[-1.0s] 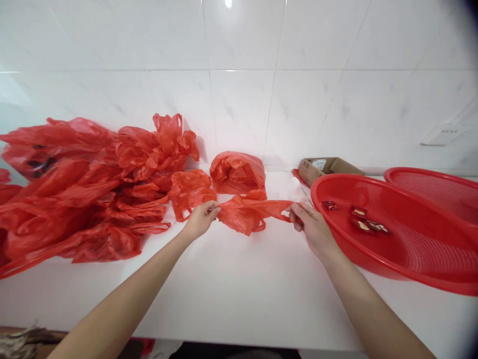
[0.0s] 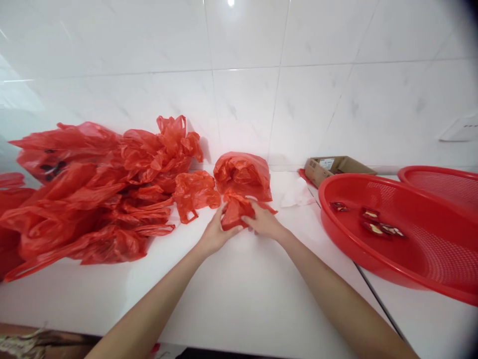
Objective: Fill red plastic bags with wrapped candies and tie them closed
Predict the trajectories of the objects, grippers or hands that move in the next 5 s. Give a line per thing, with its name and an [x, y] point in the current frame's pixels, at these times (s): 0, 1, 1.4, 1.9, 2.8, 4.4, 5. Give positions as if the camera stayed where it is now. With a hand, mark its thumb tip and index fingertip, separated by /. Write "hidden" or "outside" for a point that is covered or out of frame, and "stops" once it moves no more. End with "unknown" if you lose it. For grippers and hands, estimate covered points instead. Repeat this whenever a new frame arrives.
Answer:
red plastic bag with handles: [238, 211] [250, 250] [249, 256] [250, 236] [273, 241] [258, 256] [258, 245]
small crumpled red plastic bag: hidden [247, 205] [238, 182] hidden hidden hidden hidden
left hand: [237, 226]/[229, 205] [218, 237]/[226, 239] [220, 239]/[229, 239] [222, 228]/[224, 228] [229, 234]/[223, 214] [233, 237]/[233, 234] [228, 234]/[226, 230]
right hand: [245, 216]/[246, 203] [249, 199]/[252, 206] [233, 189]/[233, 187] [248, 204]/[244, 205] [280, 206]/[280, 215] [296, 232]/[282, 225] [337, 201]/[333, 202]

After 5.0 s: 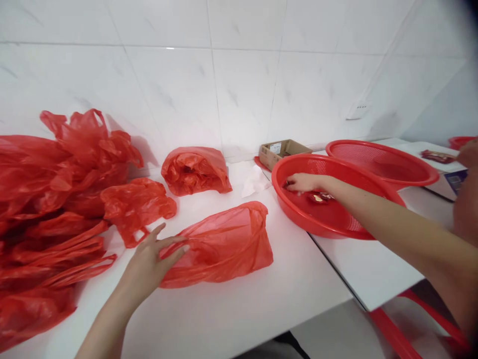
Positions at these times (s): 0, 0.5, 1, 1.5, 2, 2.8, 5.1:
red plastic bag with handles: [223, 245] [226, 226] [210, 227] [207, 228] [210, 224] [214, 225] [214, 222]
small dark red wrapped candy: [288, 183] [262, 178] [221, 199] [223, 208] [222, 216] [227, 210] [221, 228]
bunch of red and gold wrapped candies: [321, 197] [321, 197] [321, 197] [321, 197] [321, 197] [321, 197] [298, 176]
left hand: [186, 246]/[185, 241] [200, 237]/[201, 221] [192, 235]/[193, 215] [193, 237]/[192, 215] [191, 236]/[191, 214] [192, 235]/[190, 213] [190, 234]/[182, 208]
right hand: [286, 182]/[283, 183] [246, 165]/[244, 173] [203, 203]/[211, 206] [211, 205]/[215, 213] [214, 227]/[213, 215] [220, 216]/[219, 213] [290, 175]/[284, 167]

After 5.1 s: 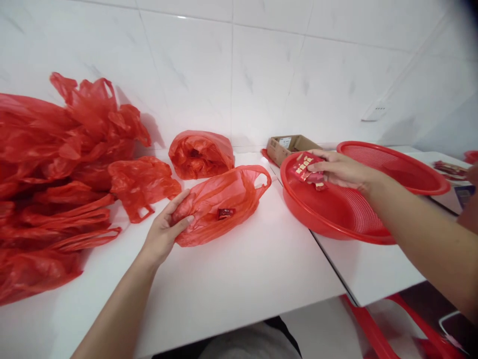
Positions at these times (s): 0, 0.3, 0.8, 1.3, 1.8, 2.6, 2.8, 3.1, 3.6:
red plastic bag with handles: [219, 206] [215, 209] [209, 212] [216, 207] [221, 203] [218, 205] [217, 205] [213, 206] [217, 204]
bunch of red and gold wrapped candies: [308, 170] [250, 191] [223, 200] [208, 211] [212, 221] [211, 220] [216, 212] [221, 211] [221, 214]
left hand: [195, 215]/[188, 190] [196, 216]/[190, 191] [193, 216]/[189, 190] [197, 215]/[202, 210] [187, 215]/[194, 206] [196, 214]/[198, 223] [190, 209]/[196, 208] [184, 206]/[188, 198] [194, 214]/[182, 190]
right hand: [302, 167]/[296, 159] [248, 187]/[242, 183] [220, 196]/[225, 196] [207, 208]/[210, 210] [209, 211]/[207, 223] [208, 213]/[207, 222] [214, 208]/[215, 215] [232, 198]/[227, 192] [236, 190]/[232, 184]

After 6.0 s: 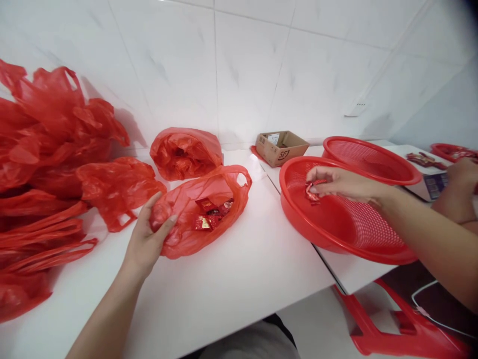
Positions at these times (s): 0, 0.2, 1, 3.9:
red plastic bag with handles: [200, 211] [199, 210] [196, 215] [154, 299]
bunch of red and gold wrapped candies: [211, 216] [211, 216] [211, 216] [191, 250]
red wrapped candy with gold patch: [312, 191] [286, 177] [211, 205] hidden
left hand: [179, 212]/[161, 192] [176, 212]/[160, 192] [175, 215]/[160, 193] outside/[83, 284]
right hand: [310, 191]/[309, 186] [287, 175]/[288, 164] [204, 196]/[211, 195] [207, 241]/[201, 247]

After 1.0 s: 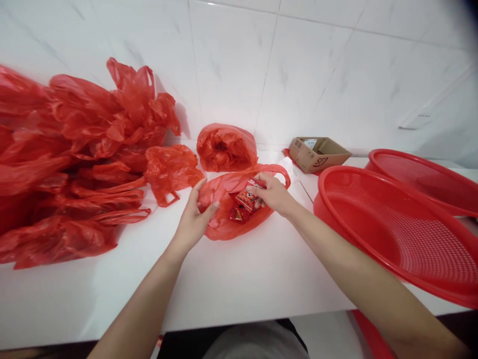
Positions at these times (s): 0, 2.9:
red plastic bag with handles: [235, 204] [209, 266]
bunch of red and gold wrapped candies: [239, 211] [221, 237]
left hand: [220, 200]/[206, 179] [171, 298]/[159, 239]
right hand: [244, 188]/[250, 189] [242, 231]/[235, 235]

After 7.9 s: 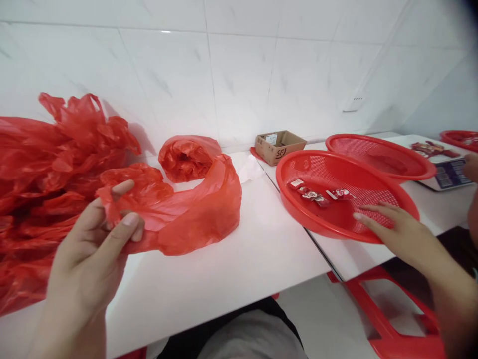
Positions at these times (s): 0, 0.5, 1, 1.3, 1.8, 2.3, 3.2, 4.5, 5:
red plastic bag with handles: [190, 214] [189, 214] [189, 239] [190, 255] [181, 249] [184, 248] [198, 243] [202, 247] [197, 248]
bunch of red and gold wrapped candies: hidden hidden [183, 232] [210, 233] [198, 230] [195, 230] [196, 231] [215, 223] [218, 222]
red plastic colander basket: [345, 195] [318, 179] stops
right hand: [360, 214]/[360, 208] [359, 187]/[357, 185] [221, 242]/[198, 244] [227, 235]/[231, 240] [205, 221]/[202, 226] [199, 227]/[197, 225] [204, 220]/[189, 220] [220, 222]/[222, 227] [218, 224]/[219, 222]

